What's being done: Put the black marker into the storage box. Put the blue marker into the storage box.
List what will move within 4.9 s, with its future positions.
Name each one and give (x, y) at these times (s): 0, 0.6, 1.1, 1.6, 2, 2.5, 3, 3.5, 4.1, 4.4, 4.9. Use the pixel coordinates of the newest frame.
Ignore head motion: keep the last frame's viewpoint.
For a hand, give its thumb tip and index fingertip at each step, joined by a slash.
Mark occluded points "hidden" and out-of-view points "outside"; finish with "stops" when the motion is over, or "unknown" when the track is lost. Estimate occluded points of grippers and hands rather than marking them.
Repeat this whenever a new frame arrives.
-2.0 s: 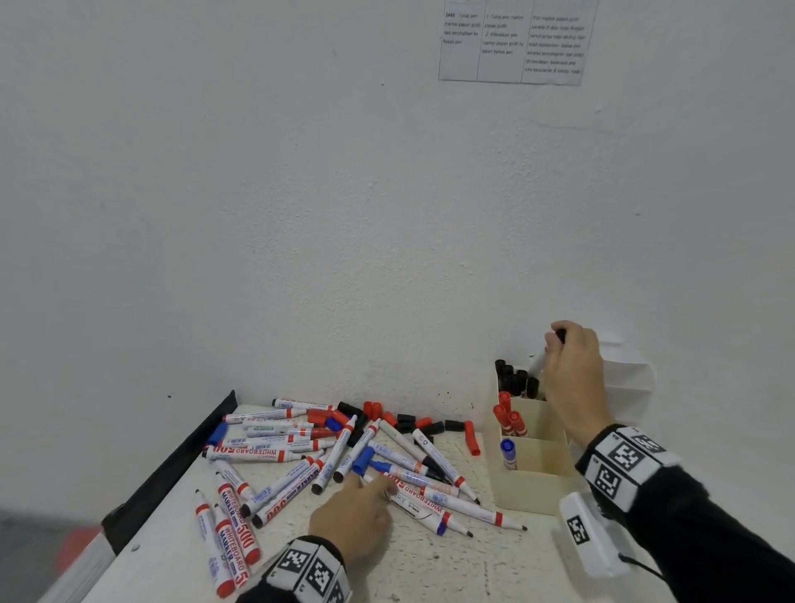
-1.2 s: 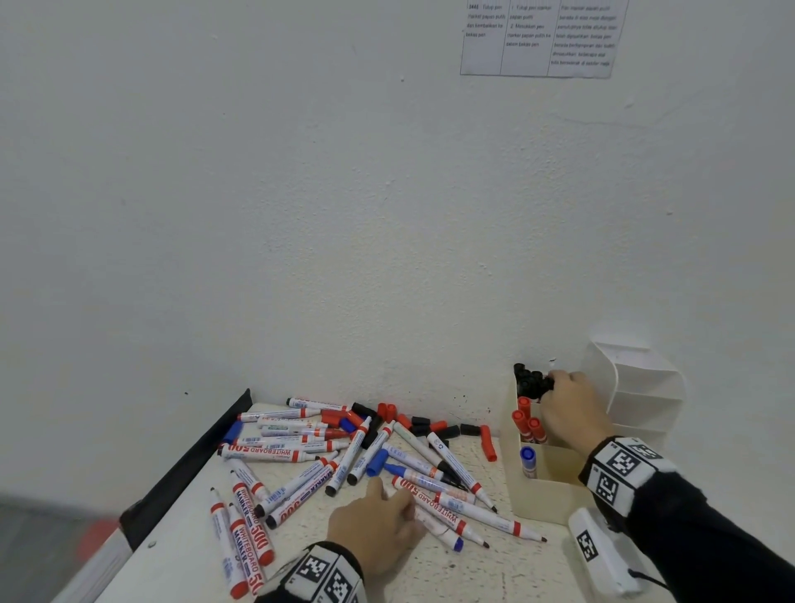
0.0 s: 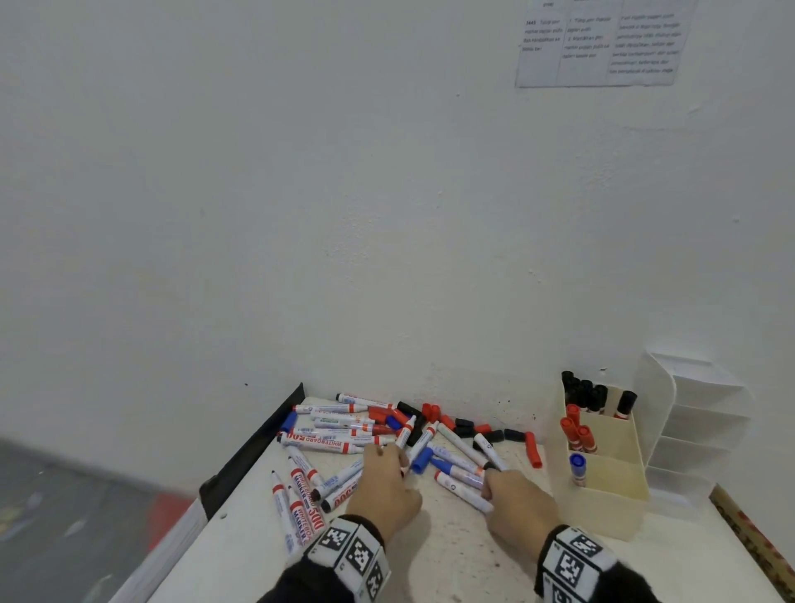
blue whiteboard marker: hidden hidden (270, 441) (286, 450) (307, 445) (314, 444) (345, 448) (419, 465) (474, 455) (588, 399) (603, 454)
black whiteboard marker: (404, 434) hidden hidden hidden hidden hidden hidden hidden hidden (428, 447) (425, 450)
dark blue marker cap: hidden hidden hidden hidden (404, 420) (405, 421) (403, 408) (436, 451) (492, 417) (609, 360) hidden
left hand: (411, 478)/(408, 448) (278, 462)/(273, 438) (277, 454)/(271, 426) (290, 448)/(288, 425) (311, 446)/(308, 425) (317, 447)/(315, 429) (346, 445)/(349, 424) (422, 459)/(422, 448) (468, 438)/(475, 474) (438, 477)/(432, 460) (419, 471)/(415, 462)
right hand: (484, 498)/(477, 488) (368, 420)/(362, 425) (390, 418)/(385, 415) (403, 419)/(400, 410) (405, 425)/(406, 407) (409, 418)/(406, 410) (409, 405)/(396, 396) (438, 430)/(433, 451) (473, 399)/(482, 424) (596, 354)/(592, 364) (611, 407)/(599, 403)

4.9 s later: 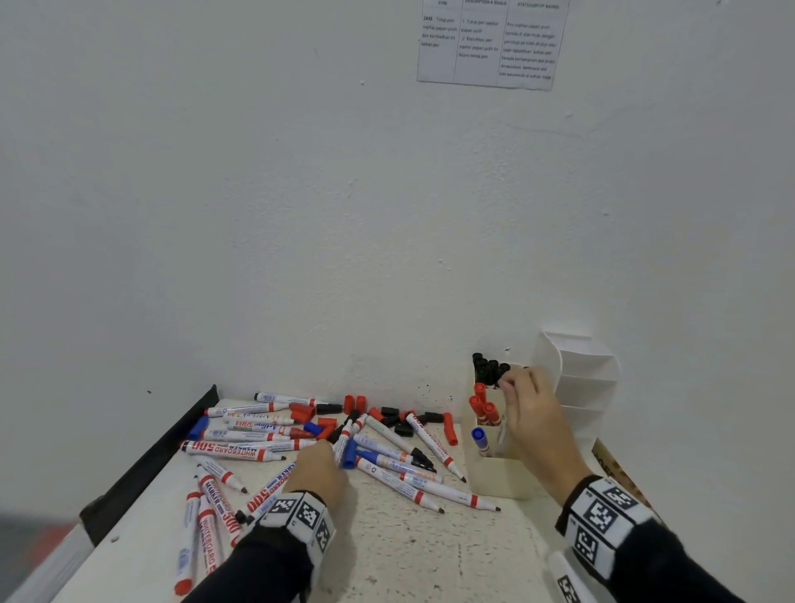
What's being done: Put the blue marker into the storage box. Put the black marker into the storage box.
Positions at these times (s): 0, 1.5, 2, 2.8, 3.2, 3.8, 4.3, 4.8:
blue whiteboard marker: (503, 425) (490, 437) stops
black whiteboard marker: (342, 440) (343, 457) (346, 457) (357, 461) (361, 459) (401, 418) (517, 347) (498, 368)
red whiteboard marker: (400, 485) (400, 485) (400, 485) (400, 485) (400, 485) (400, 485) (400, 485) (401, 517)
black marker cap: hidden hidden (374, 427) (378, 443) (371, 444) (430, 378) (533, 325) hidden
left hand: (339, 462)/(336, 454) (338, 465)/(336, 465) (340, 464)/(341, 456) (369, 465)/(363, 460) (359, 454)/(354, 486) (387, 445)/(394, 437) (401, 479)/(402, 471) (393, 475)/(388, 472)
right hand: (508, 382)/(499, 379) (401, 431)/(398, 426) (379, 427)/(367, 419) (374, 416)/(380, 452) (369, 417)/(375, 450) (419, 371)/(413, 379) (532, 325)/(524, 322) (506, 364)/(501, 365)

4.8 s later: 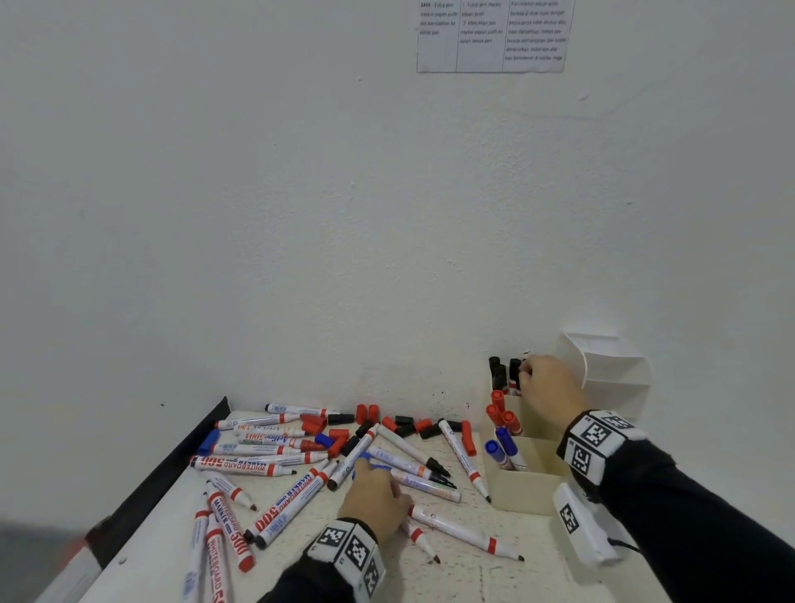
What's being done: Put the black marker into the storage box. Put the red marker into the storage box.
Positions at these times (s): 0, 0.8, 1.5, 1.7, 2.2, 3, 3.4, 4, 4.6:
red whiteboard marker: (417, 536) (363, 477) (371, 461) (371, 463) (378, 463) (386, 459) (393, 453) (395, 460) (446, 390)
red marker cap: hidden hidden (464, 428) (464, 428) (443, 438) (419, 432) (414, 434) (402, 448) (461, 346)
left hand: (408, 490)/(404, 486) (360, 507)/(351, 491) (374, 472)/(370, 472) (376, 476)/(370, 478) (380, 472)/(376, 478) (372, 477)/(370, 457) (367, 483)/(368, 459) (396, 452)/(389, 494) (413, 450)/(422, 445)
right hand: (525, 369)/(520, 369) (441, 506)/(434, 478) (445, 451)/(439, 432) (443, 454)/(443, 440) (441, 437)/(435, 437) (419, 431)/(418, 422) (416, 434)/(405, 423) (395, 420)/(400, 450) (451, 344)/(447, 345)

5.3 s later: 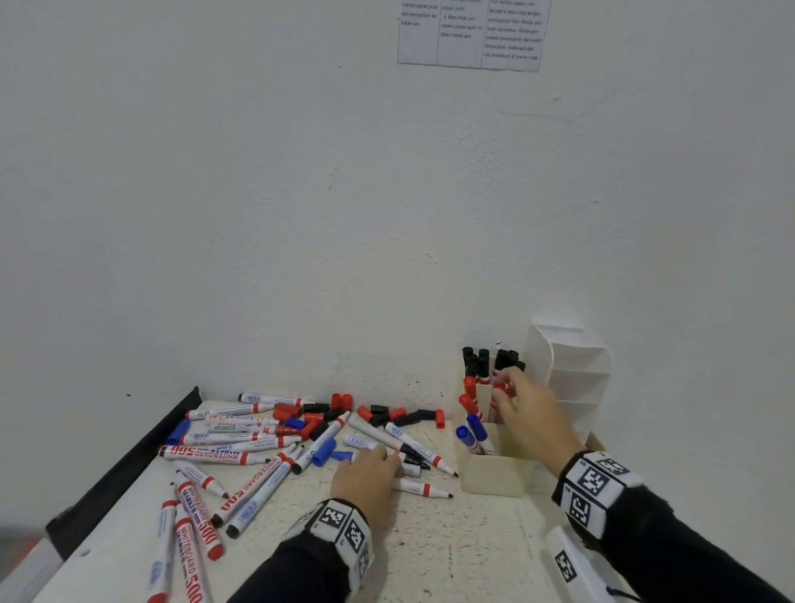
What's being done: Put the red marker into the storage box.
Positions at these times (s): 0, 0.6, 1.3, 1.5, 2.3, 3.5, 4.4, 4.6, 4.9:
red whiteboard marker: (416, 487) (356, 456) (353, 457) (350, 451) (357, 438) (415, 392) (483, 393) (491, 389) (504, 384)
blue whiteboard marker: (373, 462) (373, 462) (373, 462) (373, 462) (373, 462) (373, 462) (355, 459) (346, 452) (291, 442)
red marker cap: (439, 419) (439, 419) (411, 405) (391, 398) (378, 420) (435, 358) hidden hidden hidden
left hand: (394, 488)/(403, 462) (340, 477)/(344, 467) (339, 472)/(340, 458) (339, 466)/(340, 457) (337, 448)/(347, 443) (360, 478)/(363, 460) (365, 486)/(357, 467) (353, 480)/(350, 459) (303, 436)/(302, 440)
right hand: (496, 385)/(493, 383) (377, 396)/(380, 412) (412, 404)/(419, 402) (391, 393)/(387, 383) (383, 413)/(376, 407) (426, 352)/(421, 357) (482, 373)/(478, 379) (457, 352)/(450, 351) (357, 408)/(348, 411)

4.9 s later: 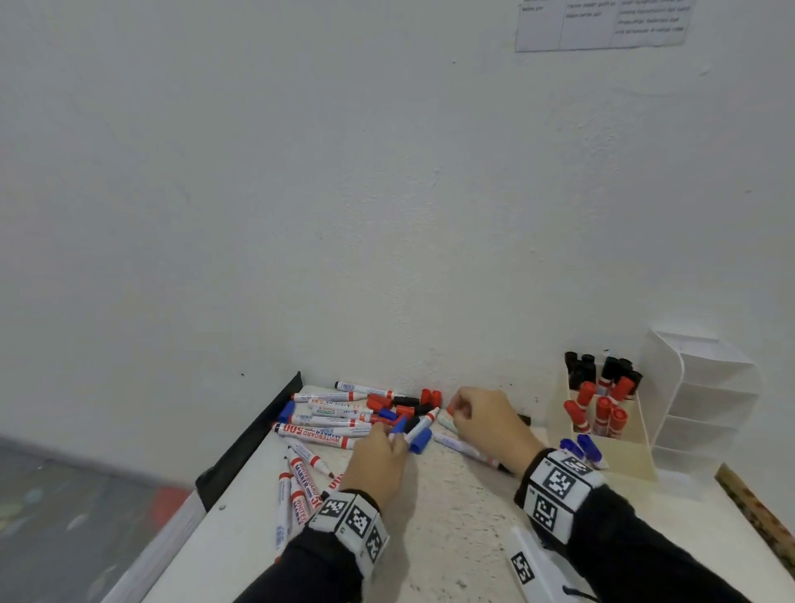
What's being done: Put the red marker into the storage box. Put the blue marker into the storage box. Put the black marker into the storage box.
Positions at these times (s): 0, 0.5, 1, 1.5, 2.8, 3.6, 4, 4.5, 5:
blue whiteboard marker: (395, 433) (390, 434) (395, 432) (420, 441) (519, 390) (701, 374) stops
black whiteboard marker: (421, 426) (421, 426) (421, 426) (421, 426) (421, 426) (429, 450) (412, 449) (422, 433) (422, 443)
blue marker cap: (420, 440) (425, 453) (440, 416) (446, 416) (544, 358) (708, 371) hidden hidden hidden
left hand: (401, 428)/(399, 432) (386, 437)/(398, 453) (398, 436)/(402, 432) (417, 444)/(422, 434) (432, 468)/(427, 457) (421, 457)/(415, 463) (413, 445)/(409, 455) (423, 449)/(418, 447) (425, 455)/(418, 451)
right hand: (456, 406)/(445, 408) (427, 451)/(428, 449) (443, 414)/(437, 402) (452, 406)/(444, 394) (540, 347)/(536, 346) (703, 370)/(710, 360) (592, 320)/(589, 309) (470, 425)/(466, 411) (464, 421)/(462, 419)

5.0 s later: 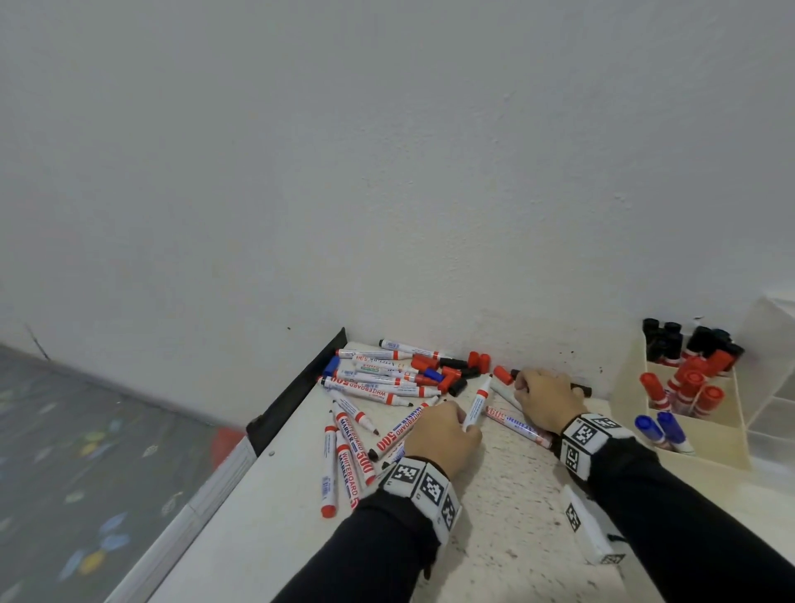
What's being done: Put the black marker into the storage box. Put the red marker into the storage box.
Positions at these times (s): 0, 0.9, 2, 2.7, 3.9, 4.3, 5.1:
black whiteboard marker: (476, 408) (493, 404) (689, 311) (674, 340) hidden hidden hidden
black whiteboard marker: hidden hidden (442, 405) (466, 425) (473, 415) (474, 413) (486, 409)
black marker cap: (517, 377) (517, 387) (734, 275) hidden hidden hidden hidden
black marker cap: hidden hidden (586, 391) (586, 391) hidden hidden (505, 399)
left hand: (476, 420)/(467, 415) (472, 414)/(473, 403) (446, 424)/(436, 402) (465, 410)/(453, 387) (474, 414)/(474, 406) (473, 416)/(474, 408) (476, 407)/(486, 401)
right hand: (518, 387)/(515, 385) (523, 377)/(504, 377) (727, 262)/(715, 266) (692, 331)/(691, 343) (551, 381)/(565, 396) (568, 377)/(568, 368) (509, 391)/(497, 392)

